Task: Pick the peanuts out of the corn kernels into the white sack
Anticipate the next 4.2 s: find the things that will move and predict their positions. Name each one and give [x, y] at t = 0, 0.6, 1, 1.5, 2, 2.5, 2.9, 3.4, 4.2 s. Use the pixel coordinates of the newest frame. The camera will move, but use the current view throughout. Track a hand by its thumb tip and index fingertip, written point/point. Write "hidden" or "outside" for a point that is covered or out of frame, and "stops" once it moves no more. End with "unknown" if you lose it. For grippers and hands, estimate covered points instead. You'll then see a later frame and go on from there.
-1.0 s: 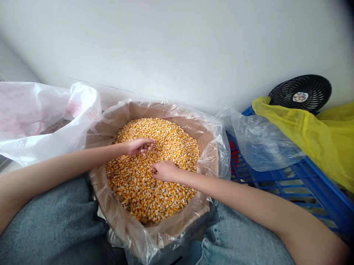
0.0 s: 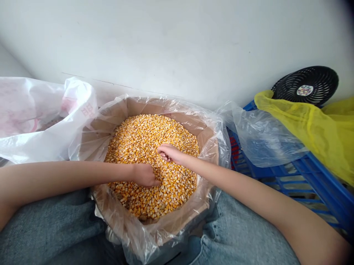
handful of peanuts: hidden [150, 157] [149, 153] [148, 151] [146, 144] [146, 142] hidden hidden [143, 143]
handful of peanuts: [165, 155] [171, 145] [174, 139] [172, 144] hidden hidden hidden hidden [172, 148]
left hand: [152, 184]/[153, 186] [162, 149]/[159, 156] [159, 141]/[158, 149] [158, 140]/[156, 149] [155, 135]/[153, 140] [154, 134]/[152, 140] [151, 148]/[149, 145] [152, 146]/[150, 145] [153, 136]/[148, 144]
right hand: [159, 152]/[162, 152] [167, 137]/[172, 141] [171, 130]/[177, 137] [165, 134]/[166, 141] [165, 159]/[165, 157] [164, 160]/[165, 156] [164, 158]/[165, 156] [163, 158]/[164, 156] [160, 141]/[164, 144]

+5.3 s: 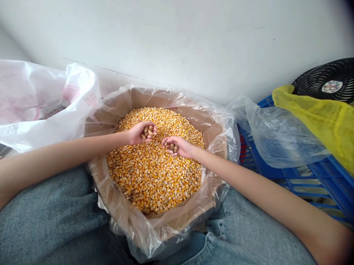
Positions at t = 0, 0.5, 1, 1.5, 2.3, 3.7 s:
handful of peanuts: [147, 132] [143, 155] hidden hidden [145, 149] hidden
handful of peanuts: [173, 148] [173, 160] hidden hidden [171, 156] hidden
left hand: [155, 125]/[155, 129] [156, 160]/[149, 161] [137, 169]/[135, 171] [134, 169]/[137, 171] [155, 150]/[154, 154] [141, 183]/[138, 189]
right hand: [167, 142]/[164, 143] [159, 161]/[167, 163] [165, 183]/[162, 182] [163, 178]/[164, 180] [162, 152]/[164, 155] [166, 198]/[169, 191]

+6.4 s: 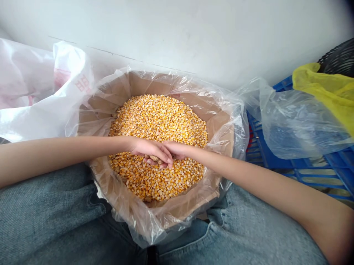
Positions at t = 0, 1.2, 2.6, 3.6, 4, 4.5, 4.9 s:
handful of peanuts: [155, 158] hidden hidden [148, 144] [148, 142] [149, 138] [148, 136]
handful of peanuts: hidden hidden hidden hidden hidden [176, 159] [176, 137]
left hand: [173, 164]/[168, 170] [147, 197]/[146, 198] [151, 185]/[152, 188] [162, 147]/[163, 152] [161, 144]/[167, 143] [162, 137]/[161, 142] [163, 131]/[158, 135]
right hand: [153, 147]/[156, 157] [169, 177]/[167, 175] [166, 173]/[162, 173] [168, 170]/[168, 173] [171, 178]/[168, 178] [163, 160]/[163, 165] [167, 128]/[170, 137]

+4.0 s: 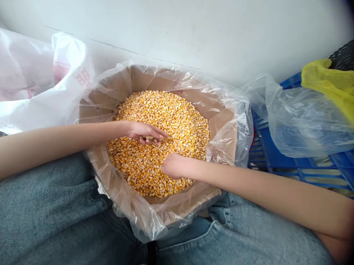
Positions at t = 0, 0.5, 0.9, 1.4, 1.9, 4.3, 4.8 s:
handful of peanuts: hidden [178, 156] [178, 134] hidden hidden hidden hidden
left hand: [163, 140]/[169, 140] [164, 134]/[163, 139] [165, 127]/[160, 132] [164, 129]/[154, 133] [167, 131]/[155, 135] [154, 133]/[153, 125] [156, 132]/[154, 125]
right hand: [172, 175]/[169, 175] [165, 157]/[165, 162] [169, 125]/[172, 134] [162, 142]/[162, 137] [162, 140]/[162, 138] [183, 172]/[171, 173] unknown

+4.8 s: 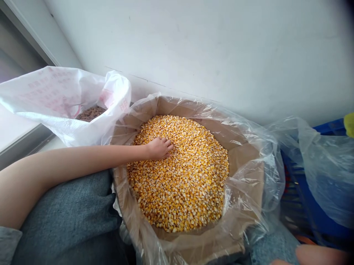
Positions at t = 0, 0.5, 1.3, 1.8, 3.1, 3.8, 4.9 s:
left hand: [172, 155]/[171, 148] [173, 144]/[172, 137] [162, 131]/[159, 126] [163, 130]/[163, 129] [130, 170]/[134, 167] [144, 157]/[143, 160] [137, 173]/[137, 171]

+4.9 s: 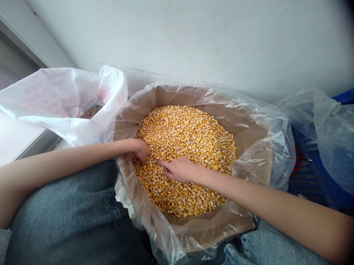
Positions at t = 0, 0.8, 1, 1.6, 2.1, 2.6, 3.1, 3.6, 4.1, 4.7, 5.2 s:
small handful of peanuts: hidden [154, 151] [158, 144] [156, 132] [156, 134] [158, 132] [160, 132] [160, 131] [154, 126] hidden hidden
left hand: [143, 166]/[143, 164] [157, 153]/[155, 157] [158, 145]/[160, 148] [162, 129]/[155, 132] [168, 126]/[167, 135] [170, 125]/[171, 129] [171, 126]/[172, 130] [169, 125]/[171, 127] [163, 121]/[164, 124] [153, 151]/[153, 148] [156, 130]/[153, 130]
right hand: [165, 172]/[159, 163] [167, 172]/[159, 163] [167, 172]/[159, 163] [168, 171]/[159, 163] [149, 162]/[149, 161] [154, 167]/[151, 165] [152, 172]/[153, 169] [185, 142]/[184, 150] [186, 138]/[195, 152] [179, 145]/[188, 155] [176, 147]/[185, 157]

